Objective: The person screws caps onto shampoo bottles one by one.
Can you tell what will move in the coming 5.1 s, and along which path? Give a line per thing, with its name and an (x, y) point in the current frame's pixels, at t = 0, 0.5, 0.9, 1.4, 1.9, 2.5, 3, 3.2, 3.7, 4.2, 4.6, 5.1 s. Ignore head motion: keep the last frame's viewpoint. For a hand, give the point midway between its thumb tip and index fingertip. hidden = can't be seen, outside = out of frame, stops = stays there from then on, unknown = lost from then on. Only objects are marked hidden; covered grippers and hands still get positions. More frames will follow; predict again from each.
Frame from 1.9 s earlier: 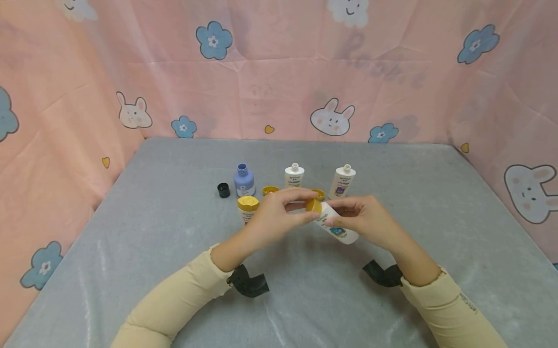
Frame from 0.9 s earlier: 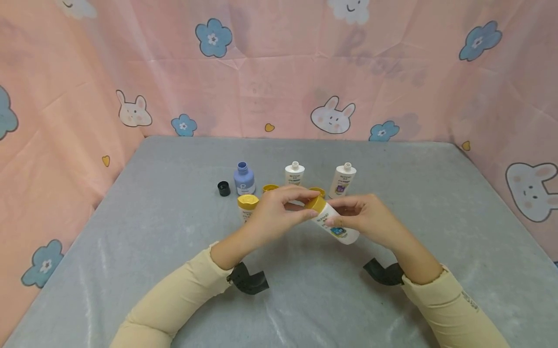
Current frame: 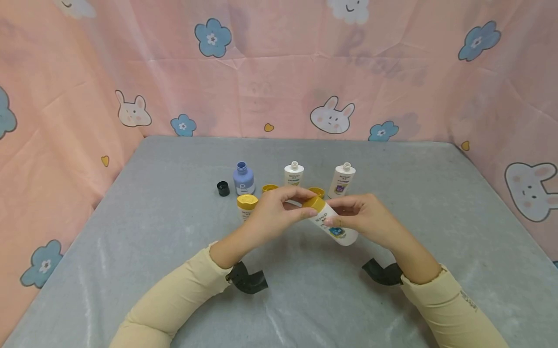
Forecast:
white shampoo bottle with blue picture: (336, 225) (335, 228) (336, 237) (332, 217) (332, 217) (334, 228) (336, 220) (337, 224) (335, 227) (324, 220) (314, 220) (314, 226)

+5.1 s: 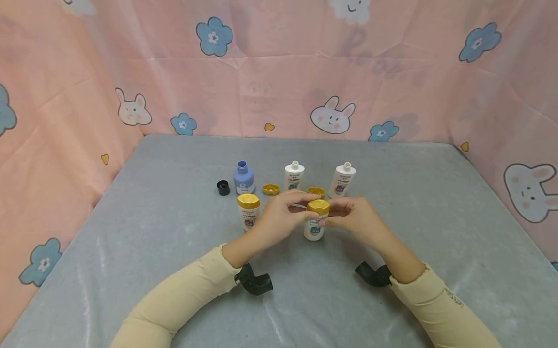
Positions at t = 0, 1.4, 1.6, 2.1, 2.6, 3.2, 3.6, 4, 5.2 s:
blue shampoo bottle: (244, 179) (244, 179) (244, 179) (244, 179) (244, 179) (245, 179) (247, 178) (251, 166) (310, 159)
black bottle cap: (223, 188) (223, 188) (223, 188) (223, 188) (223, 188) (224, 189) (224, 189) (224, 180) (263, 159)
left hand: (326, 206) (254, 157) (244, 156) (235, 167) (233, 178) (235, 184) (235, 186) (236, 177) (272, 156)
right hand: (325, 214) (289, 162) (269, 157) (250, 161) (258, 169) (253, 176) (254, 174) (259, 161) (314, 151)

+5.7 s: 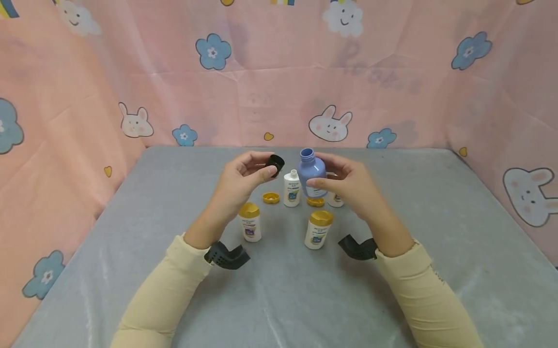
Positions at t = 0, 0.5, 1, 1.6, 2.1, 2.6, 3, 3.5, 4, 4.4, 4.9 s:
blue shampoo bottle: (312, 174) (310, 178) (300, 182) (298, 190) (300, 192) stops
black bottle cap: (275, 164) (277, 168) (274, 165) (276, 171) (280, 176) stops
left hand: (283, 164) (287, 165) (282, 162) (285, 168) (290, 174) (285, 170) (287, 173) (285, 168) (288, 173) stops
right hand: (317, 167) (315, 173) (304, 178) (301, 184) stops

